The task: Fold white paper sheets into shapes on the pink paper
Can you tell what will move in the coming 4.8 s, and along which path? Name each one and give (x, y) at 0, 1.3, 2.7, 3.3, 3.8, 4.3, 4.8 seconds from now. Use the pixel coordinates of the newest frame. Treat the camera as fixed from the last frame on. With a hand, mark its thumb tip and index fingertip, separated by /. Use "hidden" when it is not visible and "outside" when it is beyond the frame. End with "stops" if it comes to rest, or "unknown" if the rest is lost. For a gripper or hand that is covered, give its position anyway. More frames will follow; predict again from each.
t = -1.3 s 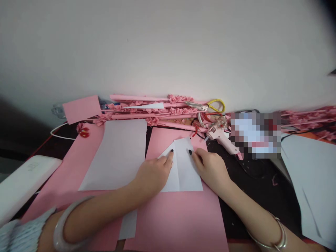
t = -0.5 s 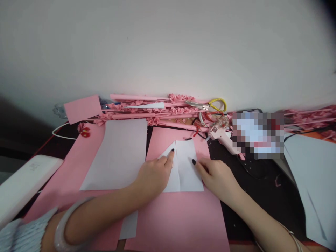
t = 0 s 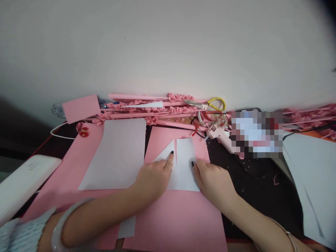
small rectangular white paper sheet: (186, 165) (188, 162) (181, 178) (183, 181) stops
left hand: (167, 167)/(172, 156) (179, 168)/(177, 173) (176, 159)/(182, 164) (173, 157)/(184, 160) (176, 159)/(185, 162) (178, 162)/(186, 162) (177, 164)/(178, 173)
right hand: (197, 166)/(200, 172) (196, 169)/(208, 183) (189, 167)/(179, 150) (187, 167)/(175, 153) (187, 168)/(175, 154) (192, 169)/(175, 155) (192, 171)/(180, 156)

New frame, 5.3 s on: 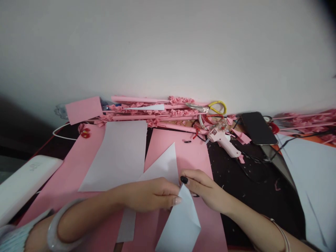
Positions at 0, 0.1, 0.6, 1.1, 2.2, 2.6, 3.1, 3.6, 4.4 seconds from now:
small rectangular white paper sheet: (181, 224) (182, 225) (181, 224) (178, 217) (179, 209) (181, 198) (182, 186) (193, 192) (193, 191)
left hand: (184, 201)/(171, 212) (184, 201)/(172, 213) (185, 199)/(174, 209) (184, 197)/(168, 198) (180, 179)/(174, 193) (178, 170)/(171, 183) (176, 168)/(176, 180) (174, 168)/(176, 171) (172, 163)/(176, 163)
right hand: (182, 178)/(192, 191) (182, 180)/(192, 191) (181, 175)/(192, 188) (182, 173)/(192, 185) (182, 173)/(195, 186) (183, 170)/(195, 184) (189, 167)/(190, 176) (187, 171)/(187, 179) (187, 169)/(190, 178)

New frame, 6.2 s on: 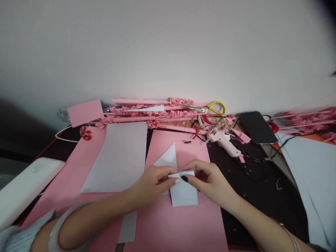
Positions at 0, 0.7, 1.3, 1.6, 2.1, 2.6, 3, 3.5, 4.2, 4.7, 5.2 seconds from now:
small rectangular white paper sheet: (184, 189) (183, 187) (184, 188) (185, 190) (184, 192) (184, 196) (184, 195) (185, 198) (184, 202) (184, 200) (185, 195)
left hand: (179, 180)/(180, 183) (179, 176)/(182, 181) (179, 176)/(180, 181) (179, 176)/(181, 182) (179, 177)/(179, 184) (178, 177)/(178, 186) (178, 175)/(176, 188) (180, 177)/(180, 183) (179, 183)/(177, 191) (179, 181)/(179, 188) (175, 173)/(177, 171)
right hand: (184, 176)/(184, 175) (186, 171)/(188, 175) (184, 170)/(186, 173) (185, 172)/(191, 178) (187, 171)/(192, 181) (186, 171)/(195, 181) (187, 171)/(196, 184) (187, 175)/(199, 187) (184, 180)/(195, 191) (186, 178)/(195, 190) (189, 170)/(196, 182)

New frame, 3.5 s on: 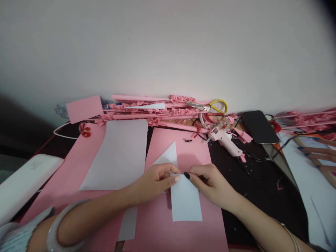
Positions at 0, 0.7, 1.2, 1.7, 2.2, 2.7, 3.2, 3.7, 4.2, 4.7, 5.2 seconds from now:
small rectangular white paper sheet: (186, 197) (185, 202) (186, 200) (186, 194) (180, 198) (180, 191) (186, 190) (182, 191) (187, 194) (183, 187) (184, 189)
left hand: (181, 177)/(181, 182) (180, 182)/(178, 190) (180, 180)/(180, 187) (177, 172)/(178, 170) (177, 177)/(176, 185) (175, 171)/(175, 179) (175, 167)/(176, 176) (180, 170)/(186, 177) (177, 166)/(176, 153) (178, 170)/(182, 168) (174, 168)/(181, 165)
right hand: (188, 174)/(201, 186) (185, 180)/(196, 191) (187, 177)/(196, 189) (191, 170)/(198, 182) (185, 178)/(190, 185) (195, 163)/(197, 172) (191, 169)/(198, 177) (190, 171)/(184, 173) (186, 172)/(191, 179) (189, 169)/(187, 166) (192, 168)/(186, 166)

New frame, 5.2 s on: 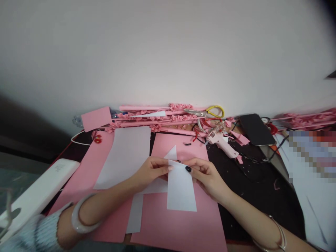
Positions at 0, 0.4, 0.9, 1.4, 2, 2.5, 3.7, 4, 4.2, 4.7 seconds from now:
small rectangular white paper sheet: (181, 187) (181, 182) (181, 180) (181, 181) (183, 198) (181, 186) stops
left hand: (173, 168)/(179, 166) (174, 167)/(169, 144) (175, 172)/(178, 159) (174, 173)/(179, 170) (179, 182)/(180, 183) (178, 180)/(181, 183) unknown
right hand: (188, 168)/(183, 167) (187, 167)/(183, 162) (187, 171)/(183, 161) (188, 172)/(185, 173) (182, 177)/(189, 184) (183, 176)/(188, 179) (183, 175)/(186, 177) (183, 177)/(186, 177) (183, 176)/(186, 177) (182, 178)/(184, 181)

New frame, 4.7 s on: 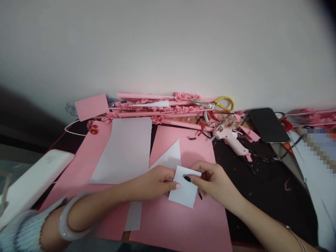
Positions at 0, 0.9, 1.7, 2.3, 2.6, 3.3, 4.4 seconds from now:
small rectangular white paper sheet: (184, 187) (185, 214) (187, 189) (190, 189) (187, 187) (192, 187) (185, 193)
left hand: (182, 188)/(178, 195) (184, 209)/(164, 203) (185, 186)/(188, 194) (184, 178)/(191, 190) (176, 161)/(186, 168) (179, 170)/(181, 153) (173, 167)/(182, 169)
right hand: (187, 176)/(189, 179) (185, 187)/(194, 198) (195, 169)/(201, 179) (197, 167)/(204, 178) (195, 170)/(194, 172) (190, 170)/(188, 178) (193, 173)/(187, 166)

